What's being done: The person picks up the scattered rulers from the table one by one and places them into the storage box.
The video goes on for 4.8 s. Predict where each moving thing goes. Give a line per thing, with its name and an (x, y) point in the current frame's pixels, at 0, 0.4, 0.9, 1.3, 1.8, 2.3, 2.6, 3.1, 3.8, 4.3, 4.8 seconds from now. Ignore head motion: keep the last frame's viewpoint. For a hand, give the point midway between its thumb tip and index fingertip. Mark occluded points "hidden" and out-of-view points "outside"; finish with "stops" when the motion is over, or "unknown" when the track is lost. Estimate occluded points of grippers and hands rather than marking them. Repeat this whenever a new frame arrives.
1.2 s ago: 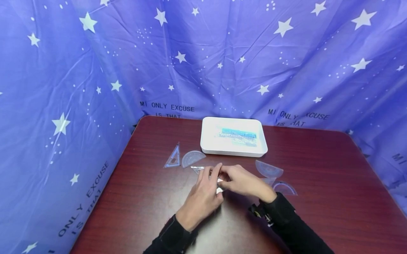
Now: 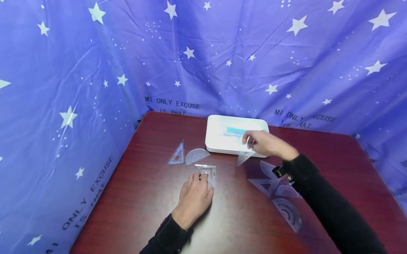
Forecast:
clear narrow set square: (245, 155) (252, 136) (253, 135) (252, 136) hidden hidden hidden hidden hidden hidden hidden
clear wide set square: (209, 173) (209, 173) (209, 173) (209, 173) (209, 173) (209, 173) (212, 174) (217, 176) (223, 180) (237, 184) (245, 186)
left hand: (212, 183) (207, 184) (205, 183) (205, 184) (201, 181) (203, 176) (211, 170) (216, 177) (219, 176) (235, 184) (242, 188)
right hand: (250, 146) (253, 127) (253, 128) (253, 132) (255, 132) (257, 136) (260, 150) (256, 183) (246, 196) (242, 182) (243, 182)

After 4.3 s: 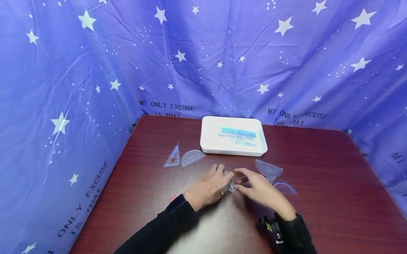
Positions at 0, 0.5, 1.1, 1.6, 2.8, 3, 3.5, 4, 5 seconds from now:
clear wide set square: (229, 182) (236, 184) (242, 167) (245, 137) (244, 135) (245, 135) hidden hidden hidden
bluish narrow set square: (174, 158) (174, 158) (174, 158) (174, 158) (174, 158) (174, 158) (176, 152) (177, 149) (181, 150)
left hand: (230, 184) (237, 187) (218, 175) (201, 180) (193, 178) (189, 174) (176, 156) (176, 153) (182, 155)
right hand: (237, 181) (237, 181) (246, 162) (247, 128) (247, 131) (247, 131) (246, 137) (253, 171) (249, 181)

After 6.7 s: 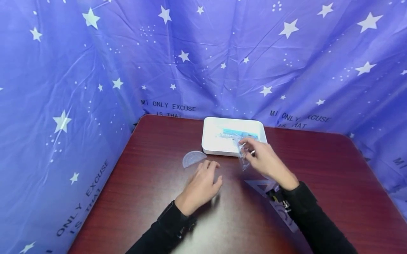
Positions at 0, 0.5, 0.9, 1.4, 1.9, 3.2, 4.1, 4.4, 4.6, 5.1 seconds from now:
bluish narrow set square: (243, 155) (246, 134) (245, 135) (242, 137) hidden hidden hidden hidden hidden hidden
frosted clear protractor: (193, 157) (193, 157) (193, 157) (193, 157) (193, 157) (200, 156) (213, 166) (227, 174) (234, 179) (239, 183)
left hand: (223, 172) (214, 179) (211, 180) (209, 180) (207, 180) (200, 158) (214, 167) (226, 172) (233, 175) (237, 180)
right hand: (245, 149) (249, 126) (244, 124) (244, 131) (245, 131) (256, 169) (251, 179) (243, 172) (239, 174) (239, 177)

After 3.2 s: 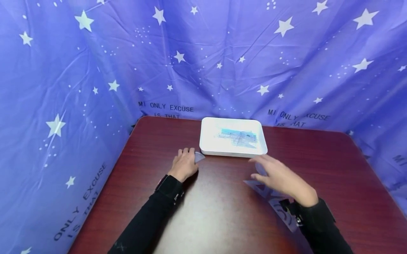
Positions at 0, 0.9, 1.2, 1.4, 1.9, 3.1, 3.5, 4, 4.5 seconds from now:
frosted clear protractor: (198, 157) (211, 166) (224, 175) (230, 179) (235, 184) (246, 135) (247, 136) (248, 140) hidden
left hand: (198, 159) (211, 168) (223, 172) (230, 176) (234, 180) (209, 186) (212, 188) (215, 192) (218, 194)
right hand: (253, 169) (248, 179) (240, 172) (236, 174) (236, 177) (255, 125) (252, 127) (250, 134) (255, 135)

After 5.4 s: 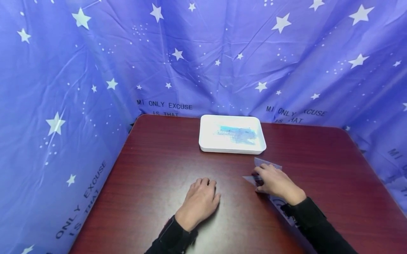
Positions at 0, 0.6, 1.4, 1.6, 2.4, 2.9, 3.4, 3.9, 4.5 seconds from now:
frosted set square with triangular cutout: (256, 181) (254, 180) (249, 154) (247, 140) (243, 136) (243, 137) hidden hidden hidden
right hand: (258, 183) (259, 182) (252, 155) (248, 141) (241, 131) (242, 132) (261, 141) (267, 169) (267, 170)

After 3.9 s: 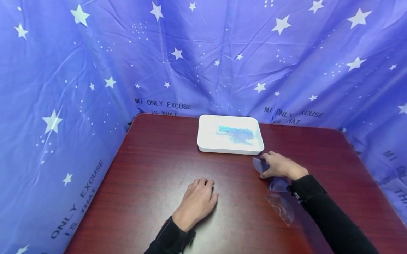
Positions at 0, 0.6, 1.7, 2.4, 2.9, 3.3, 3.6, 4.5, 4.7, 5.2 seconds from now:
solid translucent protractor: (262, 165) (261, 166) (246, 137) (236, 134) (237, 135) hidden hidden hidden hidden hidden
right hand: (265, 169) (265, 171) (248, 140) (236, 130) (236, 133) (238, 132) (243, 141) (282, 188) (281, 189) (279, 189)

